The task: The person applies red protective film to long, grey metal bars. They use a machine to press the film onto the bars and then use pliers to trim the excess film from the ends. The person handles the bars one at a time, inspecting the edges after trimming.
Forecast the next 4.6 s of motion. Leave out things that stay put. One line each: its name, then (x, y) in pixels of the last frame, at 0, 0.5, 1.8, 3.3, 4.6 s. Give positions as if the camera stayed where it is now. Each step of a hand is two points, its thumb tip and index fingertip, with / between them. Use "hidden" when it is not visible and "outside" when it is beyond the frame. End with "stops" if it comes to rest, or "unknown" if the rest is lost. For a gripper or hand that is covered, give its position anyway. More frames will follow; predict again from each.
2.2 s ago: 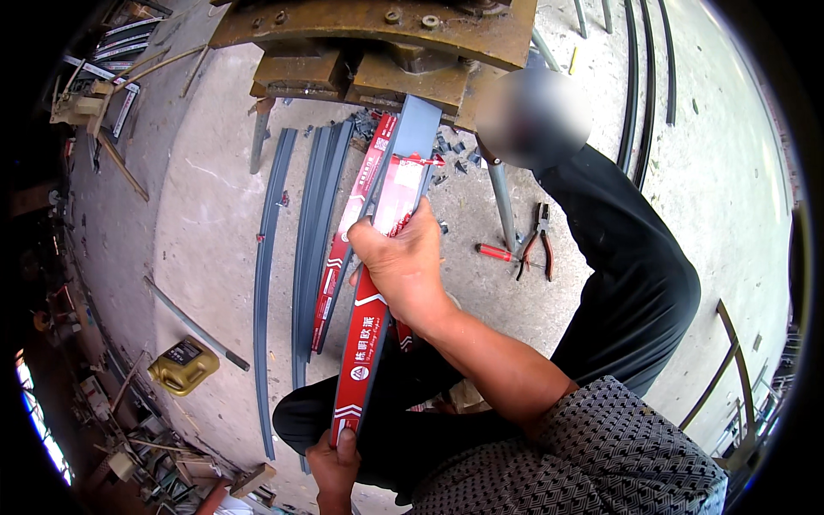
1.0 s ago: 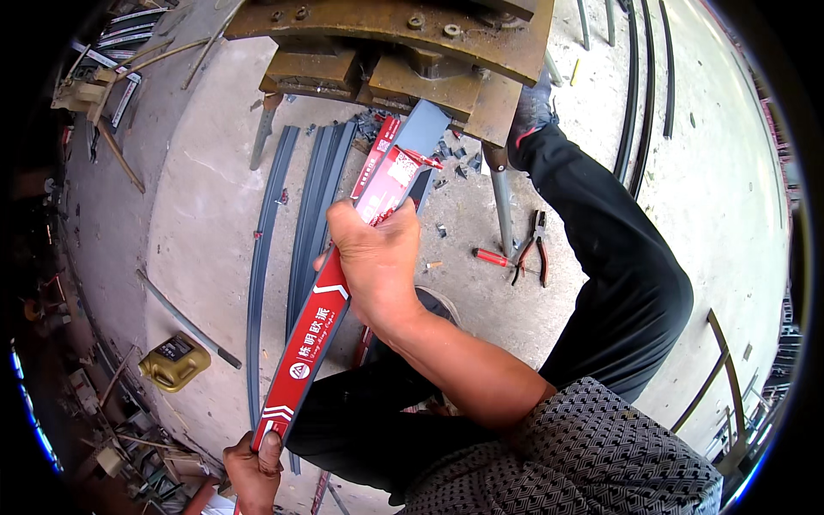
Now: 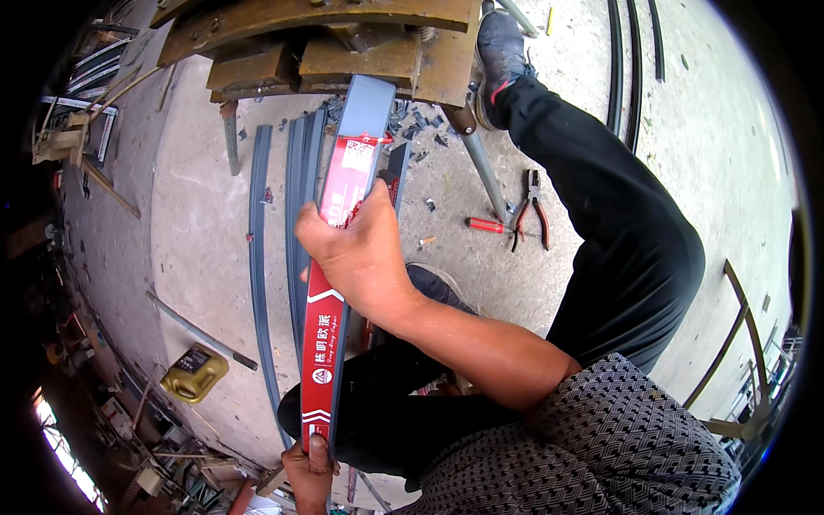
long grey metal bar with red printed film: (326, 299) (342, 296) (352, 283) (356, 237) (355, 234)
left hand: (311, 433)/(327, 456) (346, 427)/(357, 433) (345, 348)/(368, 369) (336, 252)/(377, 314) (334, 254)/(374, 318)
right hand: (301, 209)/(331, 197) (316, 214)/(343, 195) (327, 135)/(348, 140) (334, 116)/(328, 131) (345, 93)/(333, 135)

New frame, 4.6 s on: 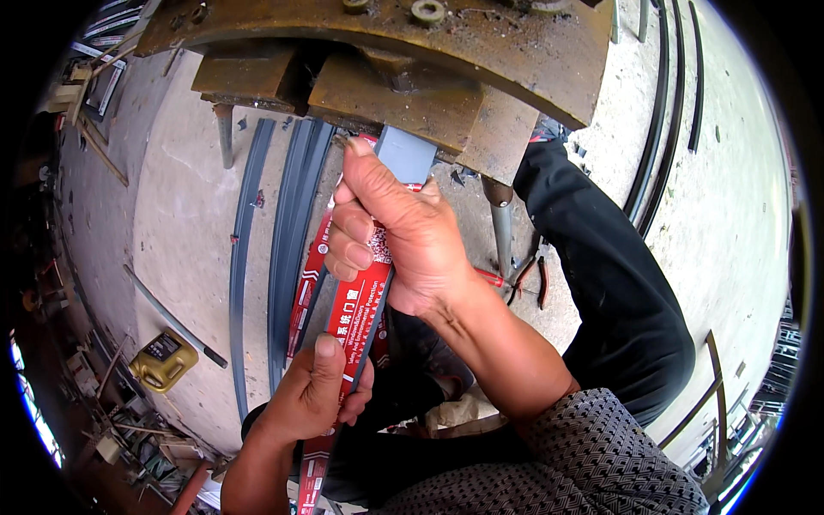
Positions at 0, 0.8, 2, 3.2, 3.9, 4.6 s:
left hand: (326, 331)/(361, 391) (326, 335)/(361, 386) (332, 331)/(362, 384) (329, 326)/(361, 377) (341, 338)/(355, 379) (343, 331)/(358, 379)
right hand: (369, 137)/(343, 194) (342, 144)/(335, 193) (338, 151)/(336, 196) (332, 243)/(325, 285) (312, 233)/(329, 278) (314, 241)/(336, 278)

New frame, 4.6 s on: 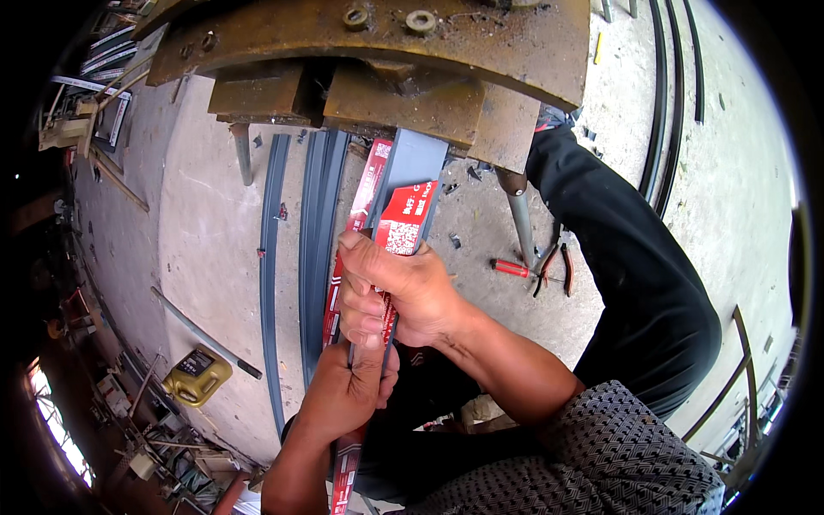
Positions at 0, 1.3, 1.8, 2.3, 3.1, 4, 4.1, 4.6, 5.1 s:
long grey metal bar with red printed film: (377, 322) (374, 347) (370, 378) (367, 400) (381, 394) (425, 378) (425, 379) (419, 378) (413, 375)
left hand: (375, 327)/(392, 374) (356, 388)/(385, 396) (353, 431)/(372, 445) (354, 440)/(374, 450) (365, 437)/(393, 451) (391, 481)/(414, 459) (388, 484)/(412, 463) (377, 480)/(405, 461) (377, 474)/(400, 458)
right hand: (340, 243)/(364, 276) (345, 242)/(369, 272) (349, 230)/(368, 244) (343, 214)/(362, 224) (375, 199)/(403, 233) (399, 226)/(408, 298) (393, 228)/(407, 300) stops

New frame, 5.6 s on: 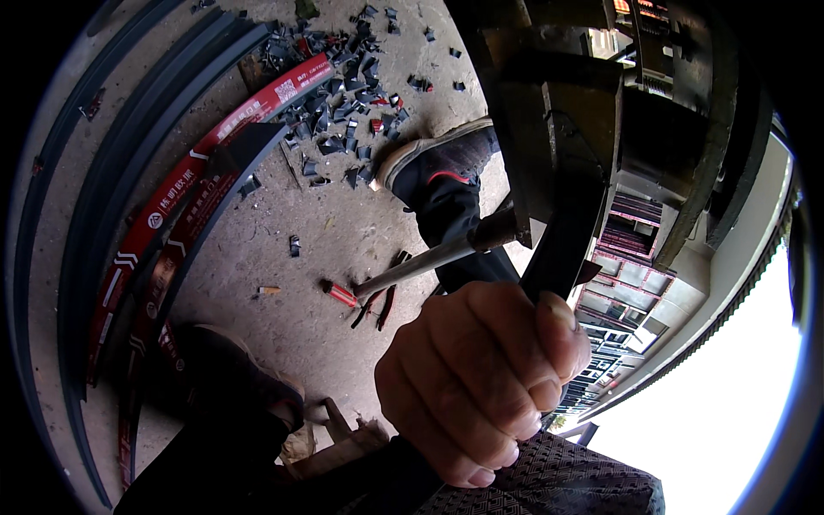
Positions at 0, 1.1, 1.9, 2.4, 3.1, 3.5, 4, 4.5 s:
long grey metal bar with red printed film: (412, 474) (410, 470) (411, 470) (422, 461) (424, 463) (426, 461) (420, 468) (417, 466)
left hand: outside outside (476, 469)/(475, 459) outside/(389, 514) outside outside outside outside
right hand: (572, 299)/(547, 399) (568, 291)/(547, 401) (570, 295)/(548, 404) (568, 264)/(507, 332) (545, 339)/(464, 267) (530, 326)/(478, 272) (525, 311)/(491, 277) (524, 305)/(492, 301)

